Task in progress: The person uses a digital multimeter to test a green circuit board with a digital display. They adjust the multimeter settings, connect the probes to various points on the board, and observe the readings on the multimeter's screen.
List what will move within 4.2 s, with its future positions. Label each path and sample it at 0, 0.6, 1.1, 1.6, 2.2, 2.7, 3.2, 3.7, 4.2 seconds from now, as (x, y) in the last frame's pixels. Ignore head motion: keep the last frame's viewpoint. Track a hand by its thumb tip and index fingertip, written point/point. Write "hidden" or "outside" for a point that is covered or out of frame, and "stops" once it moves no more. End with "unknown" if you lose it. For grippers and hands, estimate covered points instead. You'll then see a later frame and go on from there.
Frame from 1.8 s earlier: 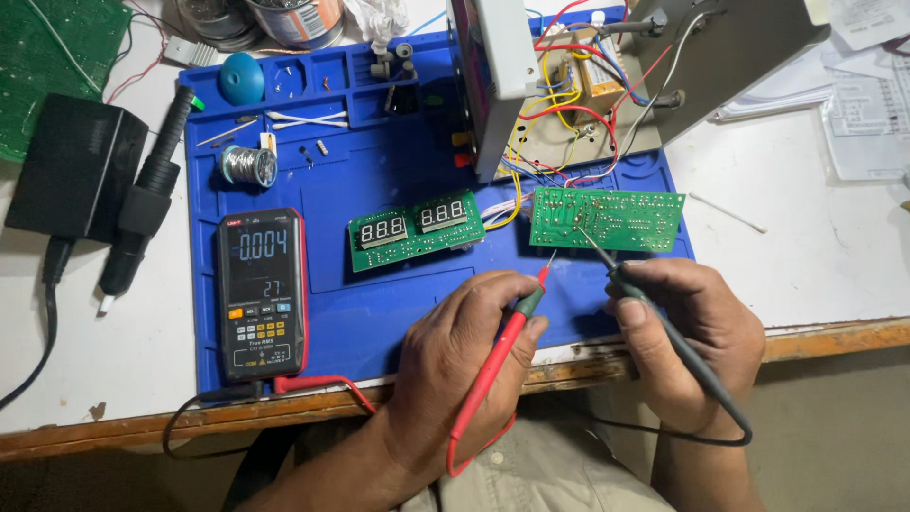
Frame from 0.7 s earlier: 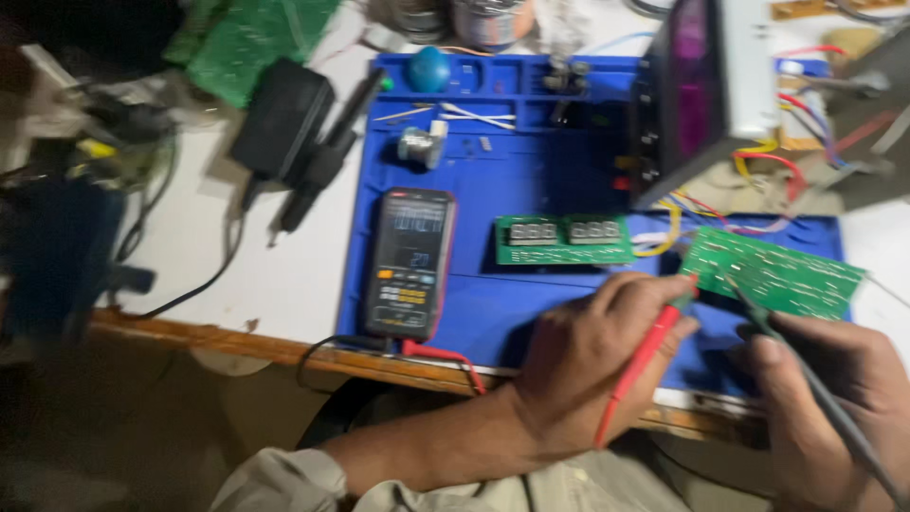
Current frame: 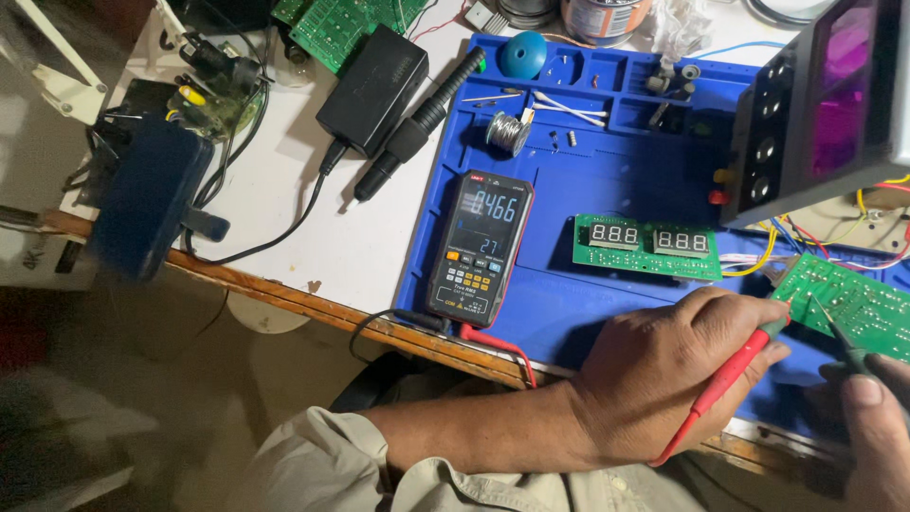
red multimeter probe: (734, 366) (735, 368) (748, 373) (750, 352) (743, 375) (751, 398) (748, 402) (749, 407) (762, 406)
black multimeter probe: (874, 377) (881, 387) (907, 447) (880, 444) (894, 435) outside outside outside (877, 326)
left hand: (778, 367)/(780, 321) (782, 370)/(784, 325) (802, 377)/(804, 334) (803, 366)/(802, 327) (787, 374)/(803, 336) (781, 385)/(801, 347) (783, 390)/(797, 350) (784, 397)/(796, 345) (794, 378)/(790, 355)
right hand: (866, 396)/(866, 368) (867, 394)/(868, 370) (861, 398)/(893, 382) (834, 406)/(861, 387) (841, 398)/(870, 378) outside outside/(897, 342) outside/(896, 337) outside/(863, 393)

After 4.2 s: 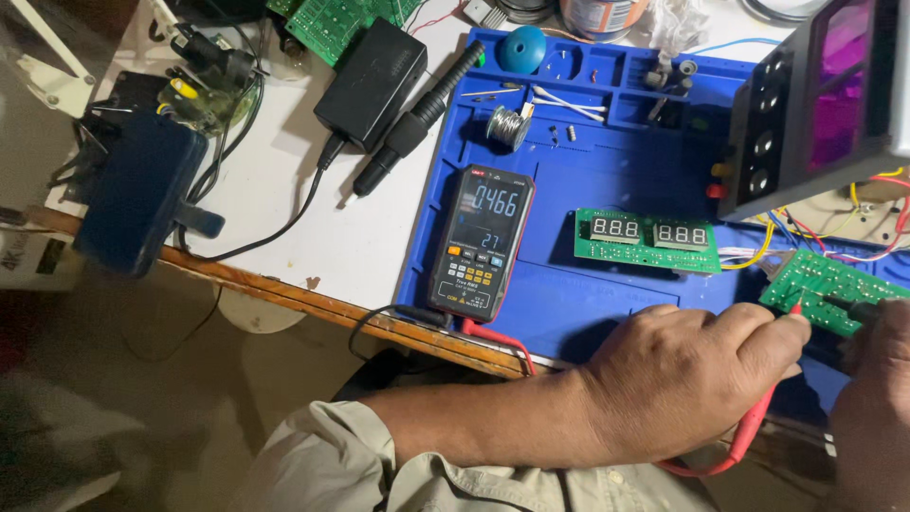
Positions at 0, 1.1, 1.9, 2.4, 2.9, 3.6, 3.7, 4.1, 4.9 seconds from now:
red multimeter probe: (765, 391) (765, 398) (767, 399) (768, 397) (769, 397) (704, 399) (671, 409) (663, 404) (659, 396)
black multimeter probe: (870, 314) (866, 317) (868, 316) (869, 316) (867, 316) outside (889, 461) (784, 433) (791, 431)
left hand: (796, 363)/(792, 340) (785, 357)/(780, 357) (789, 360)/(785, 355) (791, 360)/(793, 349) (787, 359)/(794, 346) (741, 394)/(775, 355) (708, 398)/(735, 367) (694, 392)/(717, 365) (681, 387)/(707, 360)
right hand: (902, 313)/(856, 379) outside/(860, 336) unknown

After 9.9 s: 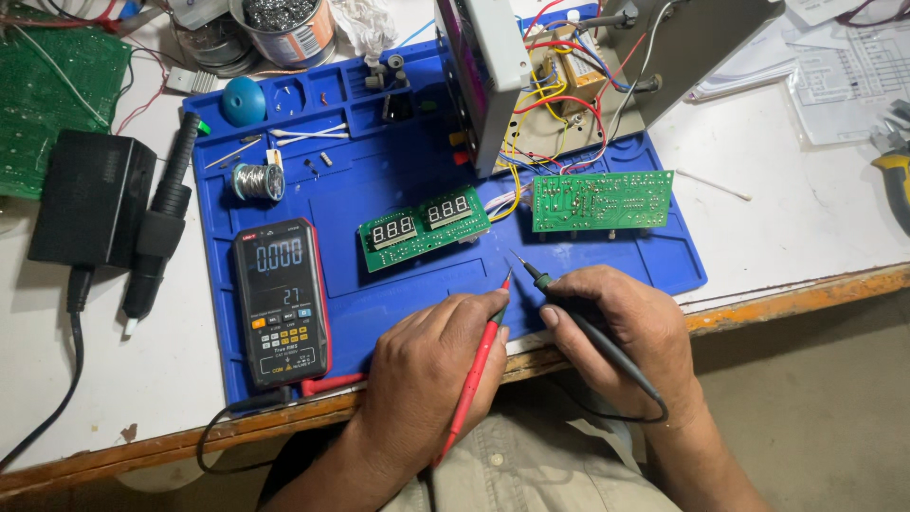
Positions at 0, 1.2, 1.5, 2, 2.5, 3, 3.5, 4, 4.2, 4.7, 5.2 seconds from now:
black multimeter probe: (593, 336) (594, 335) (593, 336) (595, 335) (596, 335) (598, 335) (606, 330) (628, 331) (626, 326) (626, 330) (644, 324)
left hand: (502, 344)/(505, 310) (502, 345)/(505, 312) (500, 344)/(505, 312) (500, 345)/(505, 311) (500, 345)/(505, 311) (499, 344)/(503, 312) (495, 343)/(499, 314) (495, 342)/(495, 326) (495, 343)/(493, 326) (501, 348)/(500, 323) (509, 350)/(512, 310)
right hand: (551, 320)/(555, 299) (550, 322)/(554, 300) (551, 321)/(555, 301) (550, 319)/(554, 302) (552, 318)/(557, 300) (556, 317)/(561, 298) (566, 314)/(572, 290) (587, 306)/(597, 293) (587, 302)/(595, 293) (582, 306)/(590, 295) (616, 303)/(614, 281)

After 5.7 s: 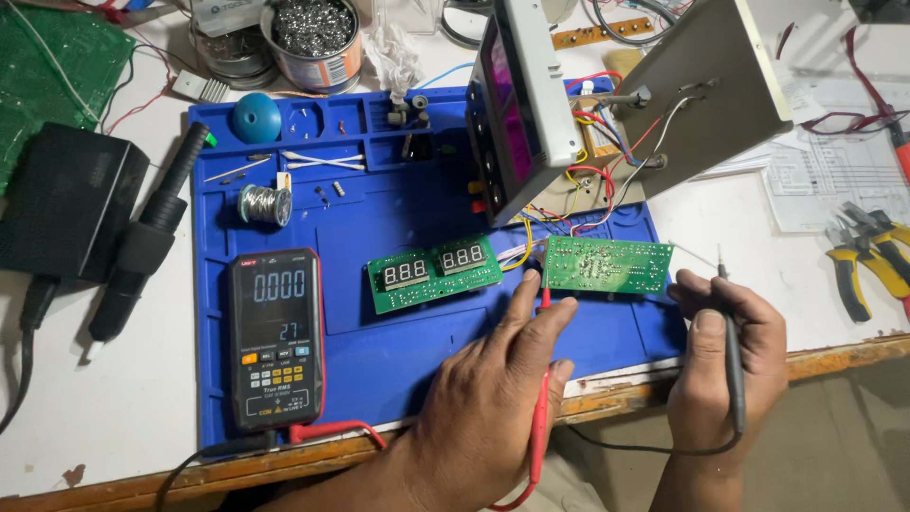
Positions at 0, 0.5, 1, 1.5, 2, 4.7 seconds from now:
red multimeter probe: (542, 395) (539, 379) (531, 395) (405, 333) (425, 292) (200, 468)
green circuit board with digital displays: (434, 273) (434, 273) (434, 273) (434, 273) (436, 271) (452, 265)
left hand: (567, 381)/(569, 311) (571, 380)/(571, 313) (559, 389)/(563, 329) (459, 335)/(425, 267) (445, 327)/(446, 247) (253, 400)/(244, 349)

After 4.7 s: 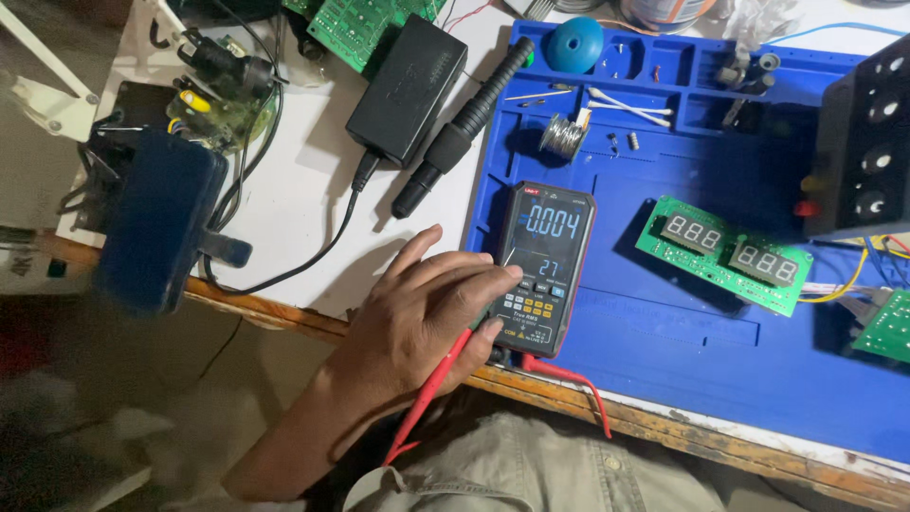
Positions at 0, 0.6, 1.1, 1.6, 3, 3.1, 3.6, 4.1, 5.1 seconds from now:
red multimeter probe: (448, 363) (464, 364) (599, 162) (749, 155) (781, 193) (784, 198) (777, 196) (803, 191) (812, 189)
black multimeter probe: hidden hidden hidden (905, 431) (886, 428) (888, 429) (891, 426) (887, 408) (855, 386)
left hand: (493, 323)/(513, 279) (509, 329)/(532, 290) (693, 200)/(685, 182) (807, 220)/(765, 250) (818, 274)/(732, 275) (818, 275)/(737, 276) (813, 274)/(771, 279) (814, 282)/(767, 275) (809, 286)/(761, 264)

